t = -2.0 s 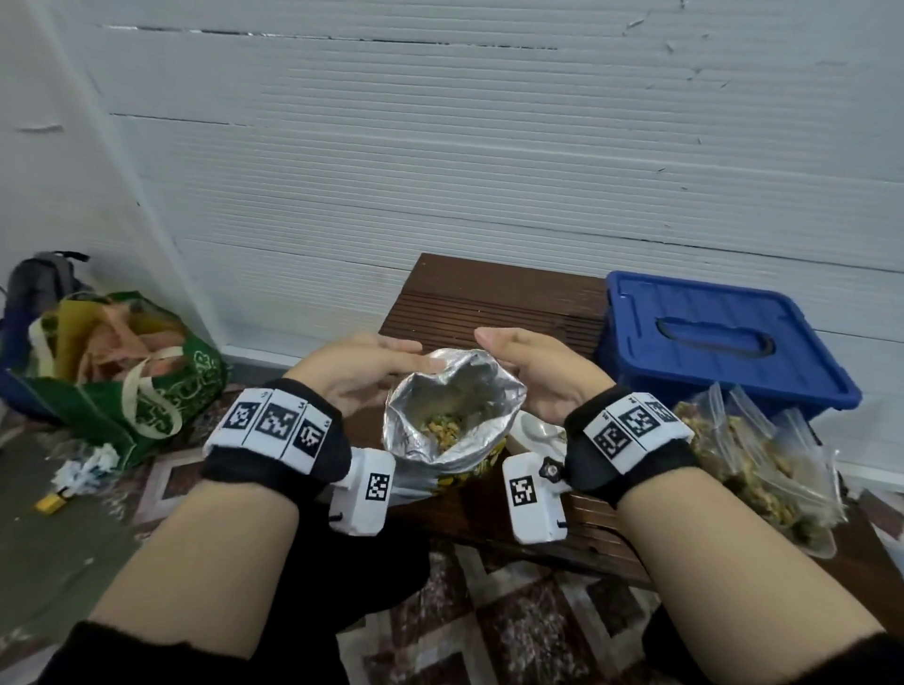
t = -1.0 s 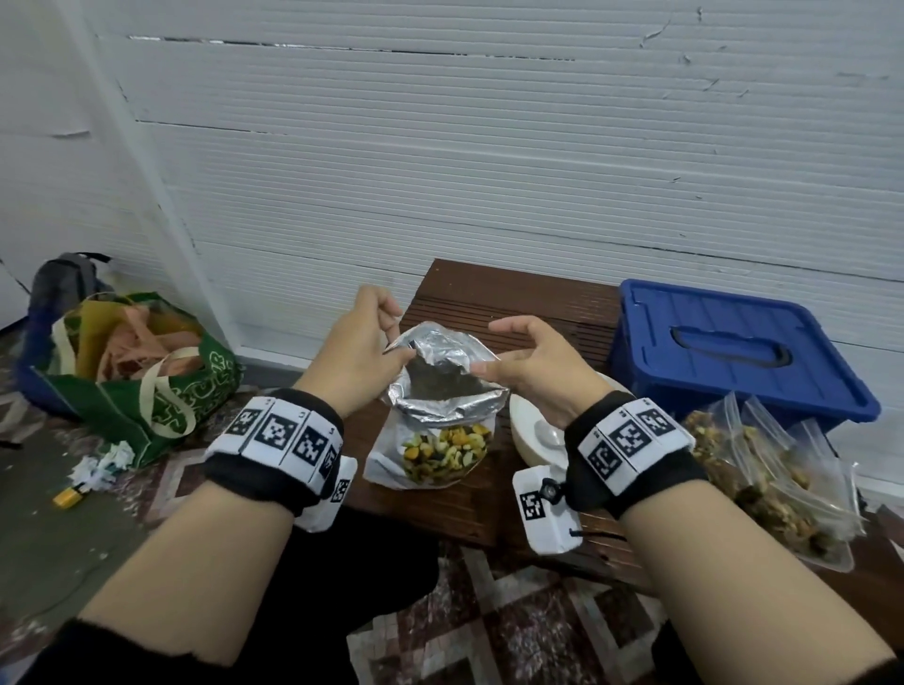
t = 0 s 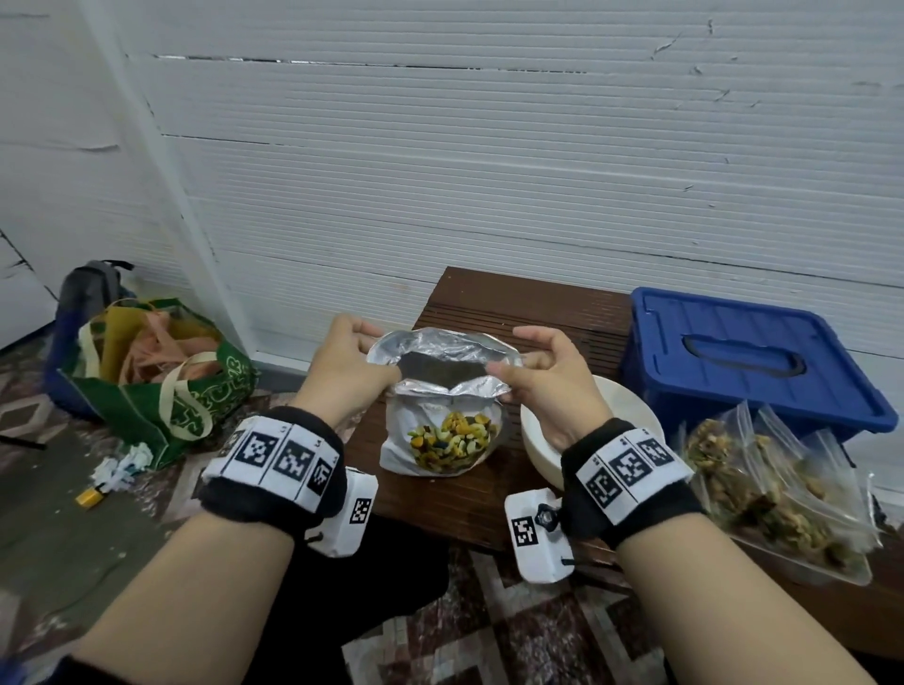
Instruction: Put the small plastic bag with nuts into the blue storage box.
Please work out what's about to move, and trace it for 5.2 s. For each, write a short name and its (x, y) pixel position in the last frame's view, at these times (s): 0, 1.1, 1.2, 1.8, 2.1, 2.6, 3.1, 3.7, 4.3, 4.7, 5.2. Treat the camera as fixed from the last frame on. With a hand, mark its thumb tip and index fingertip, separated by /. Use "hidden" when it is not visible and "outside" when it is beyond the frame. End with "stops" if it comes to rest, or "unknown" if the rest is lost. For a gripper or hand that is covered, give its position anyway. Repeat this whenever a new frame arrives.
white bowl with spoon: (582, 428) (582, 428) (582, 428) (582, 428) (582, 428) (582, 428) (582, 428) (582, 428) (582, 428) (582, 428) (608, 450)
left hand: (401, 376)/(380, 337) (400, 359)/(377, 311) (401, 357)/(383, 316) (384, 334)/(358, 317) (390, 342)/(368, 323) (410, 340)/(389, 320) (429, 350)/(400, 322) (409, 348)/(393, 325) (423, 358)/(419, 327) (468, 349)/(464, 326) (466, 343)/(466, 336)
right hand: (486, 371)/(512, 337) (530, 351)/(533, 314) (530, 345)/(534, 318) (522, 340)/(540, 322) (525, 347)/(546, 331) (499, 344)/(517, 318) (469, 352)/(468, 299) (482, 352)/(473, 323) (567, 352)/(570, 342) (630, 476)/(670, 460) (608, 466)/(654, 463)

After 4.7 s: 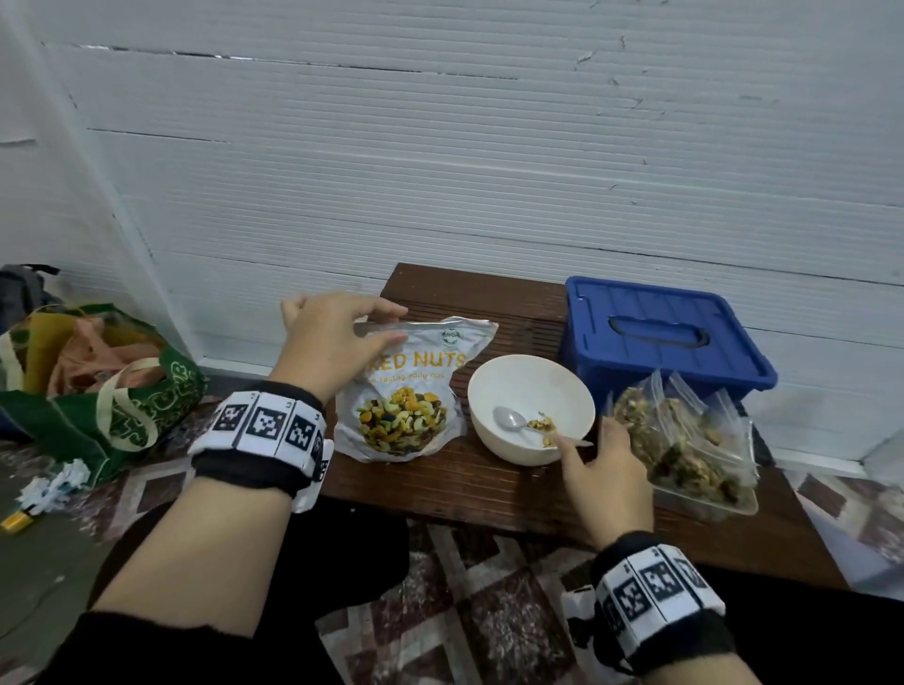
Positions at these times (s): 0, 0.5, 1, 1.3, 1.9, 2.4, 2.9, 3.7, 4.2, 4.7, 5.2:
silver mixed nuts pouch: (410, 391) (411, 390) (407, 371) (421, 324) (446, 290) (444, 290) (428, 280) stops
white bowl with spoon: (530, 408) (529, 408) (522, 411) (496, 410) (433, 373) (410, 367) (397, 362) stops
clear tray of nut packets: (688, 452) (688, 452) (688, 452) (688, 452) (688, 452) (688, 452) (688, 452) (656, 456) (619, 483) (609, 495) (609, 495)
blue storage box: (653, 379) (653, 379) (653, 379) (653, 379) (653, 379) (653, 379) (653, 379) (653, 379) (653, 379) (649, 385) (632, 396)
blue lid with handle: (661, 331) (661, 331) (661, 331) (661, 331) (661, 331) (661, 331) (661, 331) (661, 331) (661, 331) (659, 327) (640, 334)
left hand: (413, 329)/(409, 308) (412, 324)/(412, 319) (405, 293)/(409, 299) (418, 259)/(421, 264) (446, 233)/(449, 238) (438, 241)/(443, 224) (532, 289)/(536, 268) (614, 386)/(613, 412) (580, 382)/(567, 421) (582, 329)/(557, 317) (562, 330)/(547, 318)
right hand: (563, 437)/(598, 422) (547, 432)/(588, 428) (550, 441)/(570, 431) (533, 435)/(551, 414) (479, 382)/(485, 359) (448, 366)/(475, 355) (593, 358)/(599, 345) (770, 424)/(718, 450) (738, 436)/(696, 467) (754, 356)/(751, 356) (746, 374)/(734, 345)

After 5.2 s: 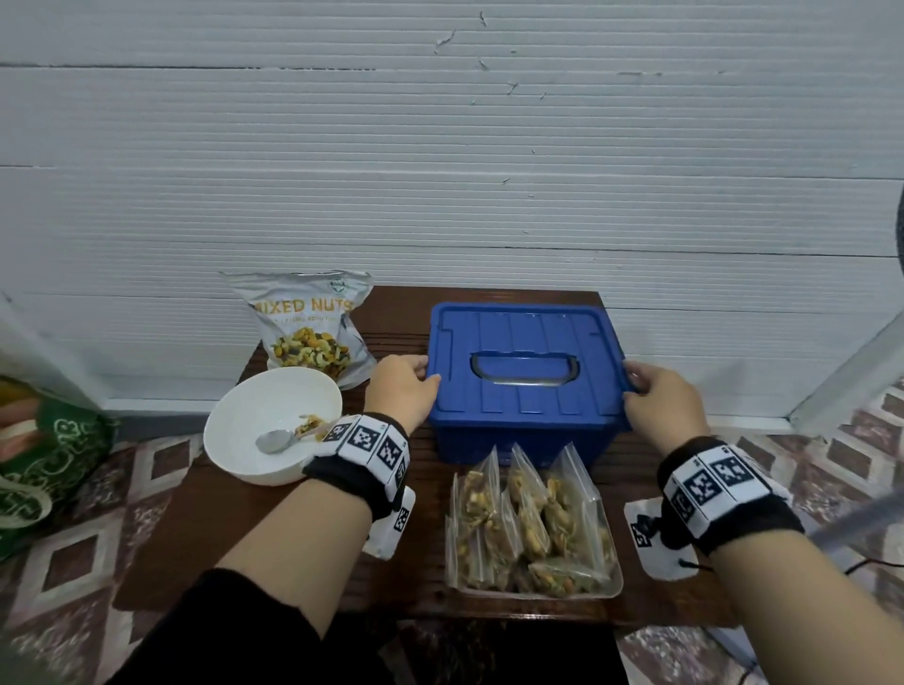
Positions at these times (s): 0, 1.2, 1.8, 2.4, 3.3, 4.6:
blue storage box: (525, 431) (523, 379) stops
blue lid with handle: (525, 364) (513, 272) (504, 304) stops
small zip bag of nuts: hidden hidden hidden hidden (515, 495) (489, 462)
left hand: (436, 373)/(425, 356) (457, 283)/(439, 277) (441, 308)/(433, 313) (459, 274)/(442, 288) (488, 464)/(508, 458) (477, 429)/(484, 434)
right hand: (634, 402)/(624, 366) (578, 302)/(586, 284) (575, 326)/(572, 326) (592, 270)/(593, 272) (504, 503)/(520, 515) (523, 439)/(521, 445)

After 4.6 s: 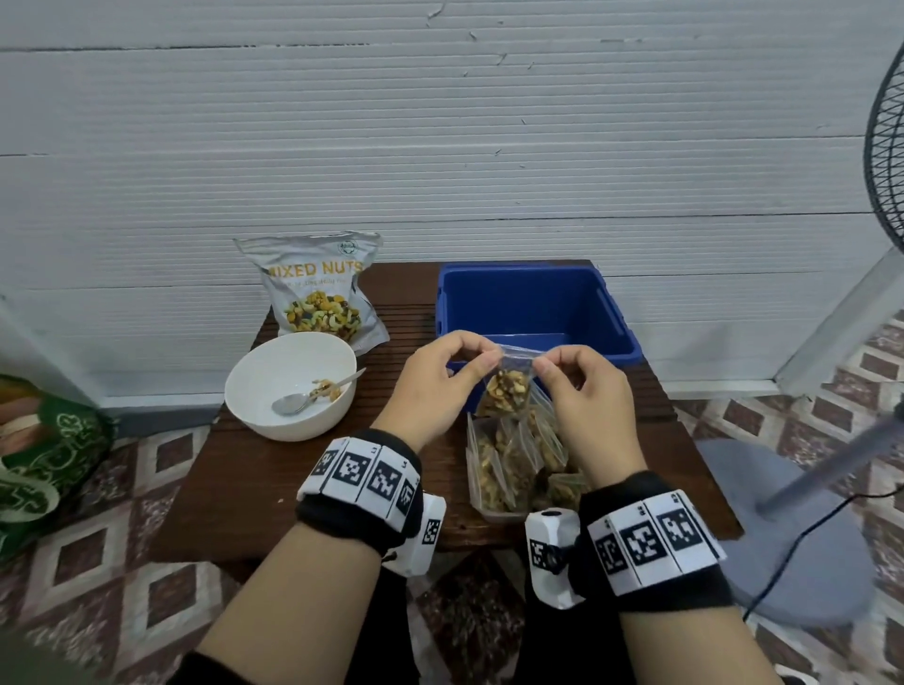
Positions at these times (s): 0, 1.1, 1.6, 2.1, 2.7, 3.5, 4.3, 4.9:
small zip bag of nuts: (508, 384) (520, 342) (579, 286) (548, 313) (557, 321) (554, 314) (564, 314) (564, 314)
left hand: (495, 355)/(502, 358) (517, 301)/(503, 288) (457, 284)/(446, 283) (440, 283)/(433, 274) (442, 279)/(434, 272) (442, 277)/(434, 270) (478, 315)/(462, 293) (531, 396)/(545, 382)
right hand: (539, 361)/(538, 365) (536, 310)/(535, 314) (584, 264)/(588, 260) (555, 291)/(549, 293) (571, 302)/(570, 294) (573, 285)/(562, 278) (527, 409)/(568, 413) (559, 397)/(557, 405)

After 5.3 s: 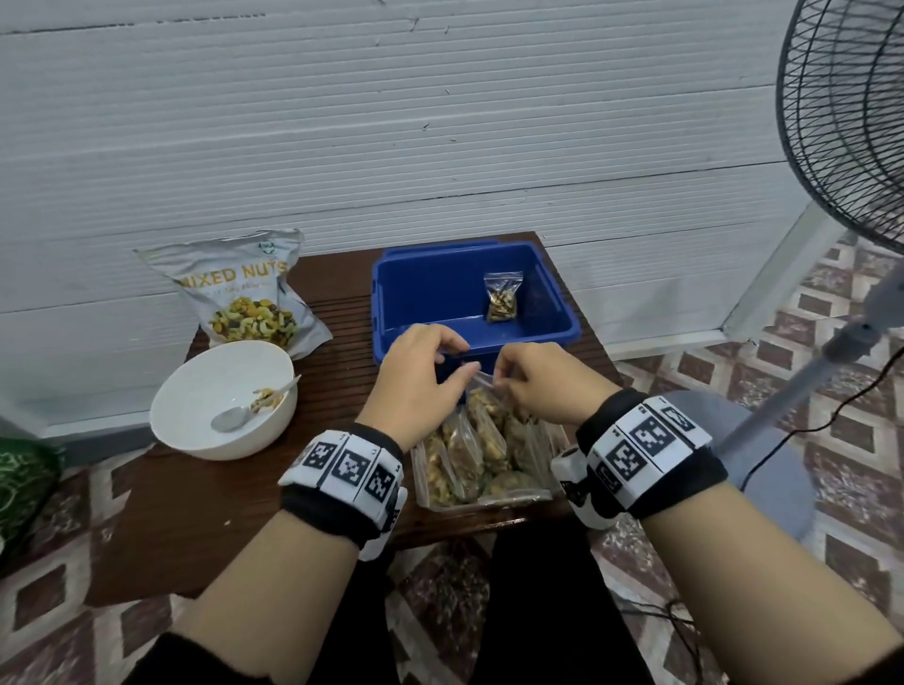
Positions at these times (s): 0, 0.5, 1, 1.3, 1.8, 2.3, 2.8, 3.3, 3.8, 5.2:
small zip bag of nuts: (513, 487) (522, 480) (470, 388) (455, 355) (475, 356) (483, 356) (491, 359) (524, 275) (503, 296) (507, 309)
left hand: (479, 369)/(471, 354) (518, 486)/(507, 479) (462, 367)/(462, 370) (450, 331)/(448, 335) (477, 332)/(477, 331) (467, 332)/(465, 333) (481, 333)/(482, 331) (397, 282)/(398, 284) (390, 294)/(378, 288) (420, 321)/(386, 297)
right hand: (495, 386)/(494, 390) (498, 395)/(500, 395) (496, 403)/(502, 394) (498, 401)/(505, 388) (496, 329)/(496, 332) (499, 332)/(499, 334) (495, 334)/(499, 333) (531, 243)/(531, 244) (518, 280)/(510, 281) (492, 348)/(508, 347)

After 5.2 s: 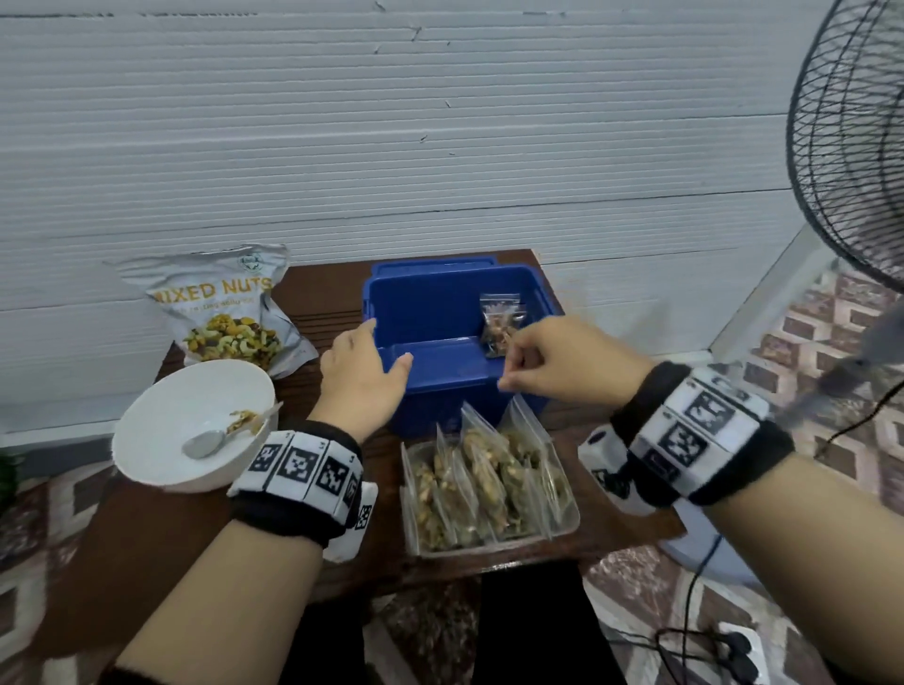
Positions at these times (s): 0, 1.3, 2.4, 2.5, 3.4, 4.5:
small zip bag of nuts: (484, 449) (519, 458) (526, 452) (524, 452) (518, 437) (508, 339)
left hand: (414, 351)/(378, 322) (505, 417)/(518, 411) (514, 419)/(517, 420) (513, 416)/(517, 421) (507, 398)/(510, 401) (384, 329)/(370, 303)
right hand: (492, 385)/(510, 386) (530, 430)/(540, 432) (553, 417)/(555, 426) (549, 419)/(551, 425) (525, 404)/(521, 410) (512, 325)/(504, 327)

